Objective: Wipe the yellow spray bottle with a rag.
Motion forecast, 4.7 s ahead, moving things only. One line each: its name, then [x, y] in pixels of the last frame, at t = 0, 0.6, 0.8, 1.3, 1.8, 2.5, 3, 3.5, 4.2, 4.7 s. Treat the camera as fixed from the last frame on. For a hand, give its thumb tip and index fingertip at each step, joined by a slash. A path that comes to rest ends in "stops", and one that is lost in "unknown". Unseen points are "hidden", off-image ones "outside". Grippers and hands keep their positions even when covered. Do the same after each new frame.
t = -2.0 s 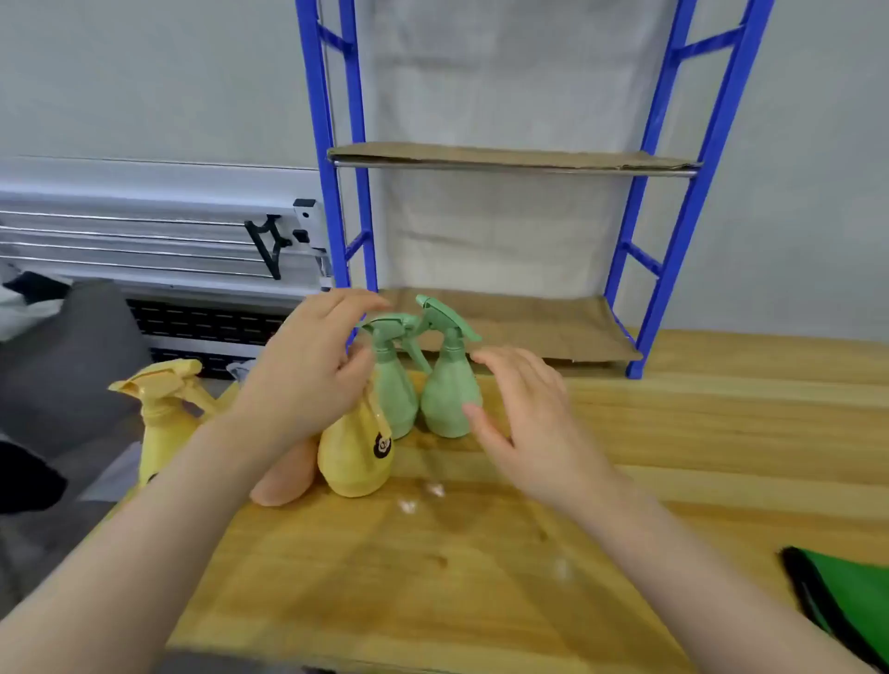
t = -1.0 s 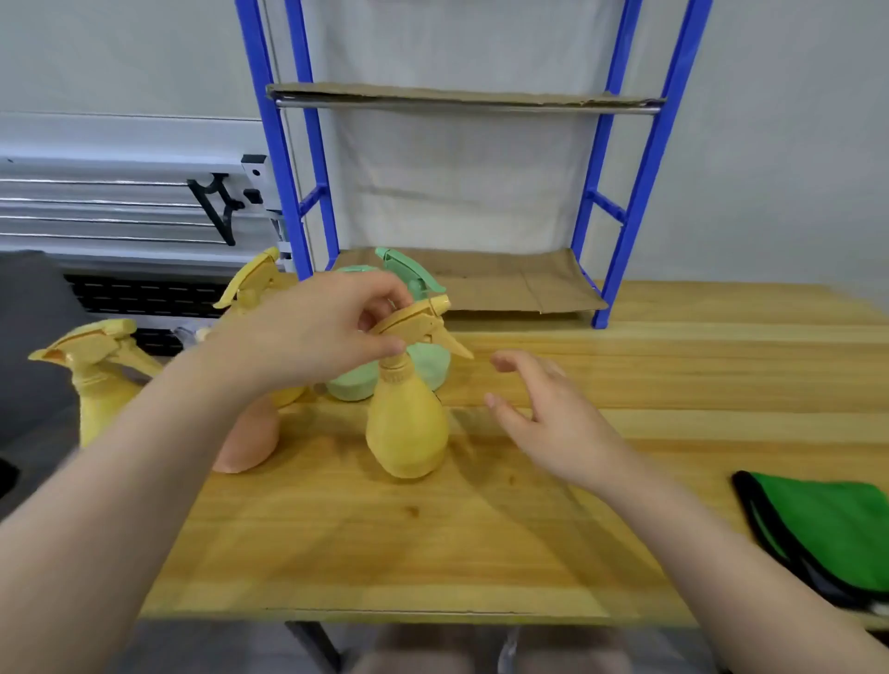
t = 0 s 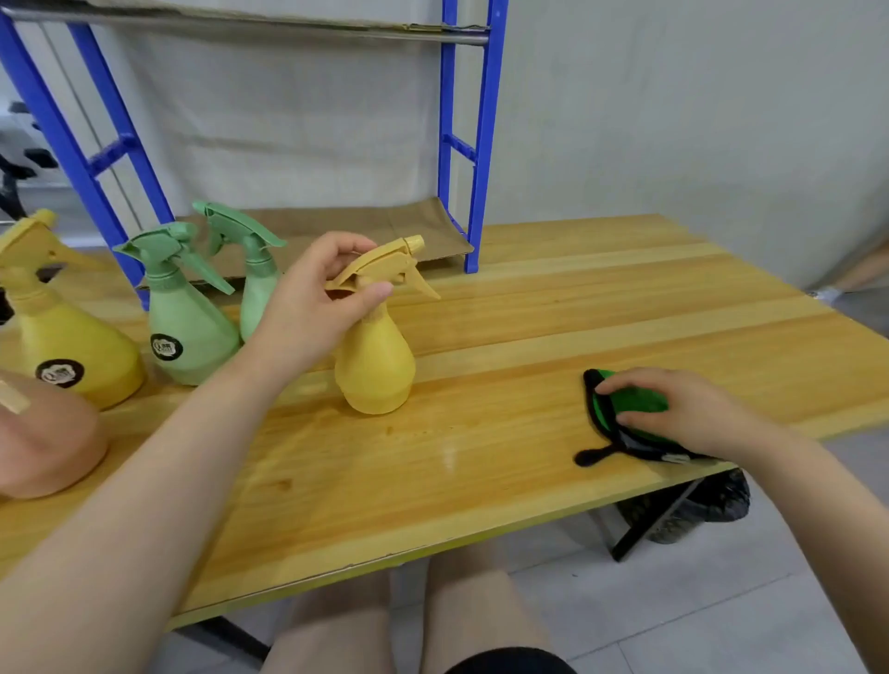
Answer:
yellow spray bottle: [374, 343] [365, 332] [359, 329] [354, 328] [347, 324] [327, 327] [333, 329] [328, 328] [331, 326] [347, 339]
green rag with black trim: [633, 414] [554, 376] [509, 359] [424, 348] [412, 355] [367, 337] [364, 345] [369, 353] [386, 361] [385, 376]
left hand: [391, 287]/[378, 251] [372, 297]/[367, 274] [369, 294]/[359, 268] [358, 293]/[348, 283] [353, 290]/[345, 284] [341, 288]/[341, 282] [353, 293]/[345, 294] [338, 287]/[336, 289] [347, 286]/[357, 284] [355, 297]/[374, 285]
right hand: [619, 420]/[595, 393] [546, 366]/[548, 354] [500, 328]/[490, 324] [427, 309]/[408, 304] [410, 328]/[396, 304] [335, 299]/[335, 282] [329, 335]/[333, 291] [336, 357]/[329, 293] [334, 347]/[340, 315] [338, 327]/[337, 302]

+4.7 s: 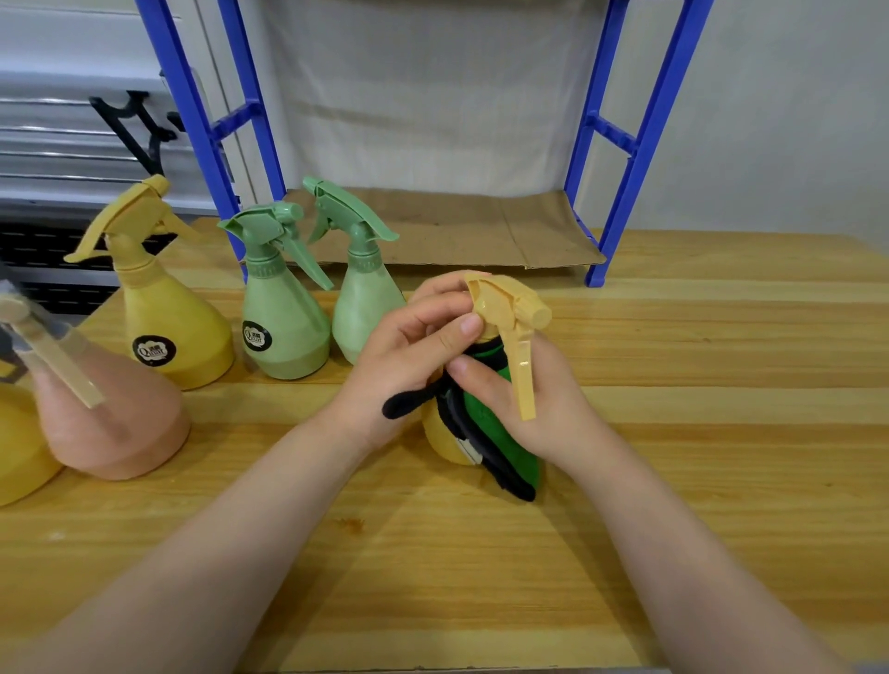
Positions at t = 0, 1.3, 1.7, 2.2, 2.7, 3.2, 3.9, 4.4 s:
yellow spray bottle: [458, 378] [421, 316] [439, 348] [447, 351] [437, 354] [429, 331] [452, 372] [485, 328]
green rag with black trim: [489, 417] [485, 406] [483, 404] [486, 391] [481, 384] [495, 382] [496, 391] [504, 365]
left hand: [474, 321]/[497, 306] [404, 268]/[410, 240] [471, 307]/[457, 281] [472, 308]/[473, 283] [463, 308]/[456, 291] [412, 260]/[411, 252] [464, 311]/[481, 299] [477, 310]/[488, 283]
right hand: [445, 354]/[445, 318] [446, 383]/[468, 302] [446, 372]/[449, 319] [446, 355]/[488, 289] [460, 346]/[457, 300] [473, 338]/[460, 307] [462, 341]/[453, 320] [491, 315]/[510, 285]

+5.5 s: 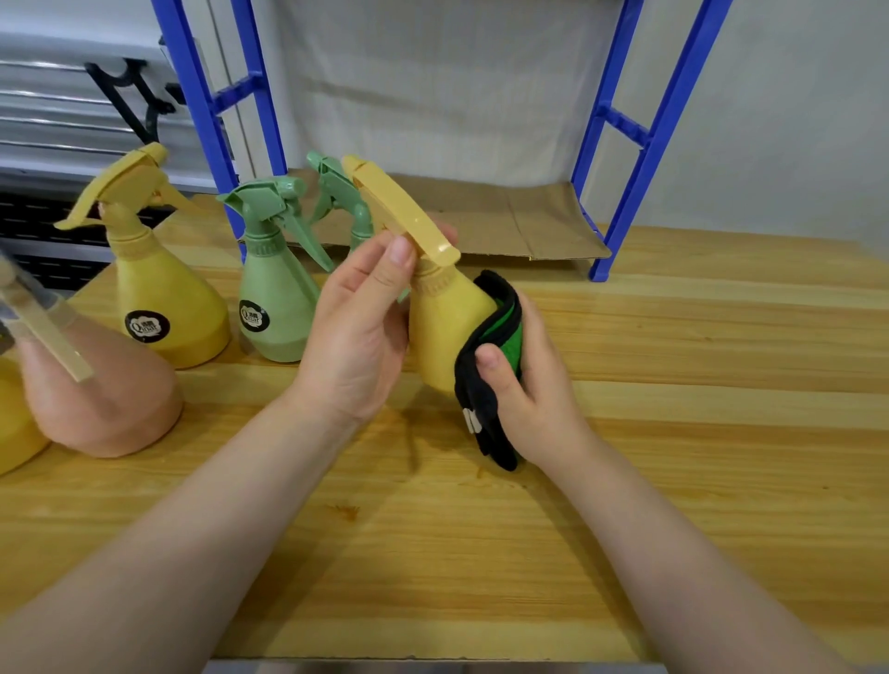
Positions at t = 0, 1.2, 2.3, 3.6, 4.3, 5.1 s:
yellow spray bottle: [443, 303] [453, 289] [462, 326] [443, 290] [468, 321] [433, 309]
green rag with black trim: [490, 364] [475, 350] [476, 399] [510, 396] [526, 402] [561, 341]
left hand: [411, 240]/[447, 237] [476, 290]/[476, 256] [491, 307]/[490, 298] [383, 229]/[412, 227] [456, 270]/[466, 240] [424, 243]/[433, 238]
right hand: [481, 329]/[489, 276] [440, 337]/[479, 270] [455, 344]/[460, 300] [532, 288]/[460, 306] [518, 318]/[470, 372] [525, 314]/[567, 244]

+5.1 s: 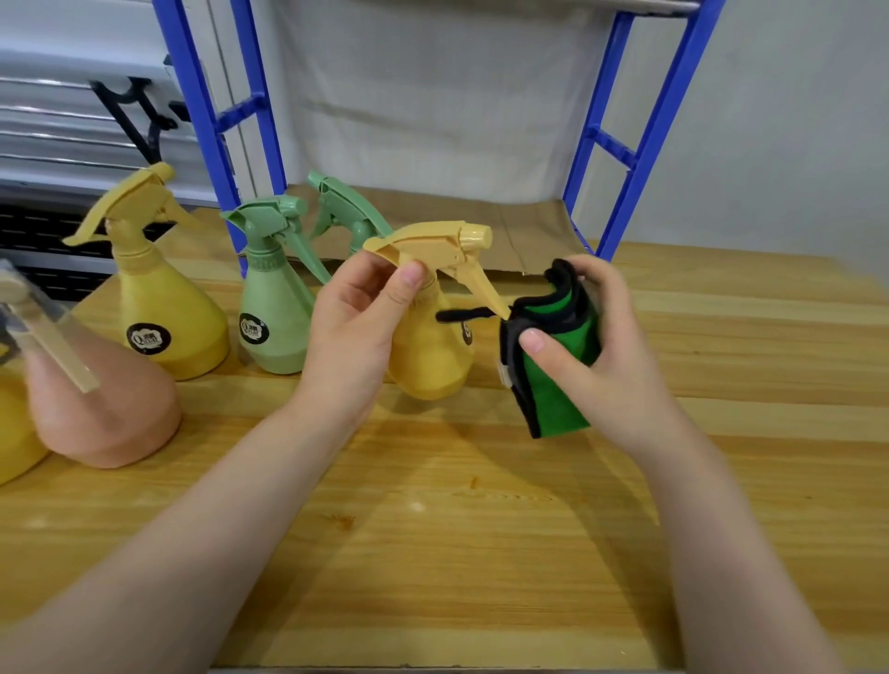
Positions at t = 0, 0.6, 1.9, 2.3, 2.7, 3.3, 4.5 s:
yellow spray bottle: [429, 324] [433, 351] [438, 352] [444, 350] [435, 331] [426, 330] [445, 318]
green rag with black trim: [551, 354] [489, 280] [490, 271] [499, 289] [502, 283] [508, 284] [528, 281]
left hand: [421, 260]/[430, 255] [445, 282]/[456, 294] [447, 289]/[452, 292] [449, 283]/[450, 285] [425, 265]/[429, 260] [418, 257]/[423, 262] [474, 314]/[464, 284]
right hand: [517, 328]/[557, 262] [453, 242]/[495, 153] [491, 238]/[481, 275] [475, 265]/[477, 254] [475, 264]/[470, 272] [485, 263]/[492, 241] [525, 228]/[530, 283]

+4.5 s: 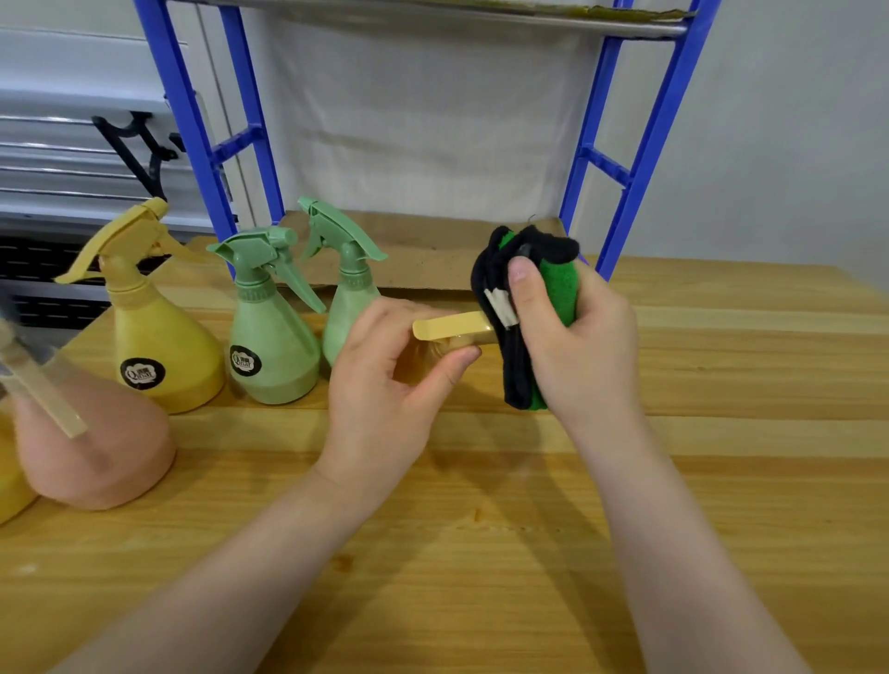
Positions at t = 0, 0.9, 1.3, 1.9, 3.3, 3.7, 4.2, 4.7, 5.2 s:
yellow spray bottle: [442, 347] [470, 380] [482, 383] [466, 384] [423, 335] [423, 335] [432, 368] [438, 349] [545, 366]
green rag with black trim: [525, 308] [566, 295] [567, 305] [639, 250] [483, 337] [483, 335] [491, 337] [500, 337] [620, 334]
left hand: [471, 343]/[460, 313] [503, 398]/[503, 353] [526, 389]/[530, 368] [499, 359]/[503, 348] [434, 328]/[439, 283] [445, 316]/[446, 287] [445, 315]/[451, 299] [443, 319]/[435, 302] [481, 359]/[492, 323]
right hand: [520, 256]/[528, 310] [539, 269]/[545, 278] [528, 287]/[533, 267] [674, 195]/[606, 197] [456, 312]/[458, 278] [461, 292]/[486, 303] [471, 301]/[486, 298] [478, 293]/[473, 282] [596, 289]/[589, 289]

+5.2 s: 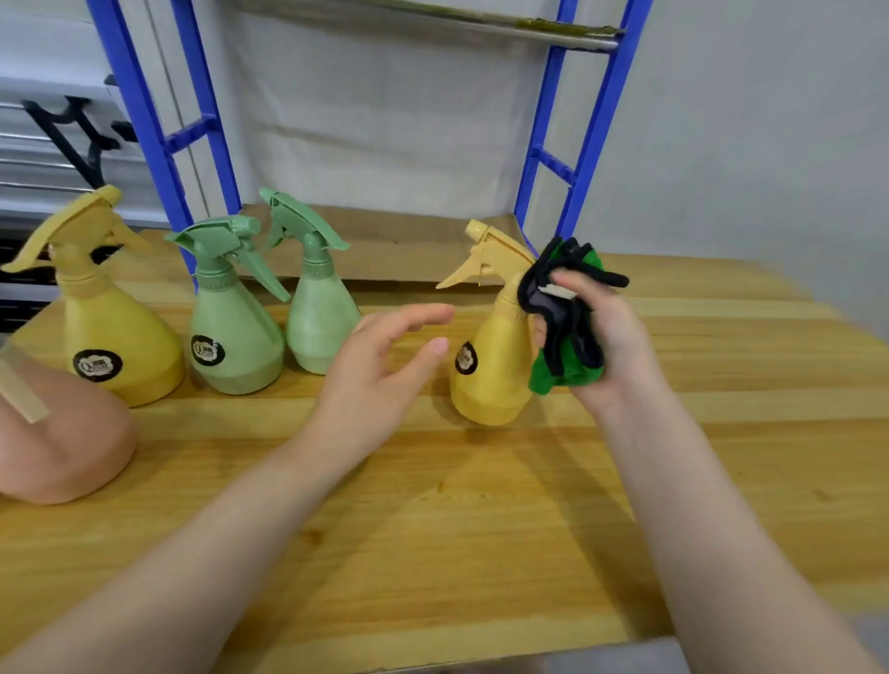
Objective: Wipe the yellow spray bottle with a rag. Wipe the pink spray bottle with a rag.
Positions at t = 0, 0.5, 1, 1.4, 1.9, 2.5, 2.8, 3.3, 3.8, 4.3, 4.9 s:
yellow spray bottle: [499, 341] [561, 316] [568, 317] [576, 317] stops
green rag with black trim: [565, 314] [635, 300] [630, 291] [672, 281] [547, 334] [354, 431] [366, 460] [369, 461] [419, 442] [476, 318] [481, 312]
pink spray bottle: [44, 421] [44, 421] [44, 421] [44, 421] [44, 421] [44, 421] [44, 421] [75, 409] [72, 440] [376, 328] [430, 313]
left hand: [443, 340]/[451, 306] [439, 343]/[454, 320] [436, 344]/[453, 325] [417, 334]/[437, 315] [347, 358]/[357, 338] outside outside [15, 378]/outside outside [364, 273]/[364, 245] [436, 260]/[452, 242]
right hand: [543, 275]/[538, 274] [626, 267]/[620, 262] [613, 258]/[628, 266] [673, 241]/[691, 248] [544, 287]/[562, 292] [343, 373]/[335, 379] [359, 398]/[346, 409] [355, 401]/[344, 399] [411, 390]/[400, 395] [482, 284]/[469, 275] [481, 292]/[476, 266]

